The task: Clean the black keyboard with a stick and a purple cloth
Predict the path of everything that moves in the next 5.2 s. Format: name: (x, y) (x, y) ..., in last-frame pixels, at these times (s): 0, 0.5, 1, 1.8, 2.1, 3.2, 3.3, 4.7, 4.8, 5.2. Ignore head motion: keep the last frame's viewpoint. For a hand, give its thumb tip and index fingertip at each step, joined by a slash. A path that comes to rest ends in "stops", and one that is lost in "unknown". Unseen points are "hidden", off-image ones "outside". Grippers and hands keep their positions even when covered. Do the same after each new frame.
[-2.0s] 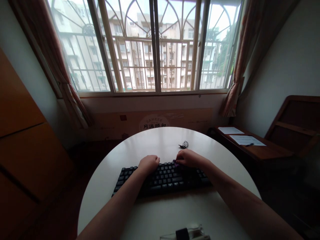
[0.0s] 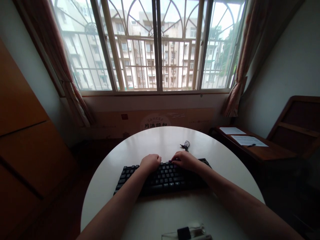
purple cloth: (171, 163) (171, 161) (165, 162) (169, 162) (174, 162) (167, 162) (167, 162) (189, 151) (195, 154) (184, 161)
right hand: (173, 163)/(171, 162) (174, 160)/(171, 161) (170, 163)/(166, 161) (173, 164)/(170, 163) (180, 163)/(176, 163) (171, 164)/(170, 162) (170, 163)/(170, 162) (187, 148)/(187, 149) (192, 149)/(191, 148) (185, 160)/(182, 159)

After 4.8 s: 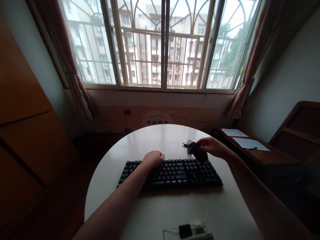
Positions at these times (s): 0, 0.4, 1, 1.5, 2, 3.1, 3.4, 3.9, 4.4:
purple cloth: (199, 153) (187, 159) stops
right hand: (196, 148)/(195, 147) (188, 158)/(184, 157) (190, 158)/(183, 156) (188, 159)/(184, 159) (188, 162)/(183, 162) (187, 159)/(183, 158) (186, 158)/(186, 159) (187, 160)/(183, 160) (186, 156)/(190, 160)

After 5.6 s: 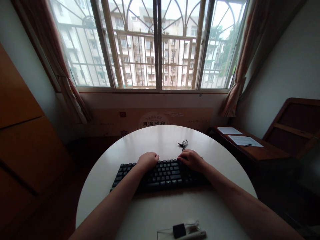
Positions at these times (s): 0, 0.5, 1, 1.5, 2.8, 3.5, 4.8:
purple cloth: (179, 161) (181, 160) (186, 161) (190, 161) (178, 161) stops
right hand: (179, 159)/(178, 160) (180, 156)/(185, 160) (184, 160)/(182, 160) (188, 160)/(185, 159) (178, 160)/(177, 159) stops

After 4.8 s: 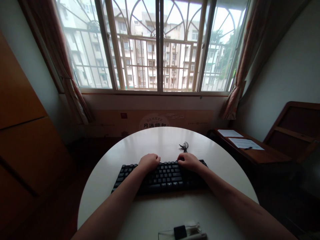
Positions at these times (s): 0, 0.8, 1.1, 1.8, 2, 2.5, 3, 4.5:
purple cloth: (178, 162) (183, 161) (191, 159) (193, 160) (195, 159) (199, 161) (199, 159) (193, 156)
right hand: (179, 162)/(178, 162) (186, 163)/(182, 160) (193, 161)/(185, 158) (193, 160)/(192, 159) (194, 161)/(194, 160) (195, 162)/(195, 157) (198, 161)/(198, 158) (191, 155)/(192, 156)

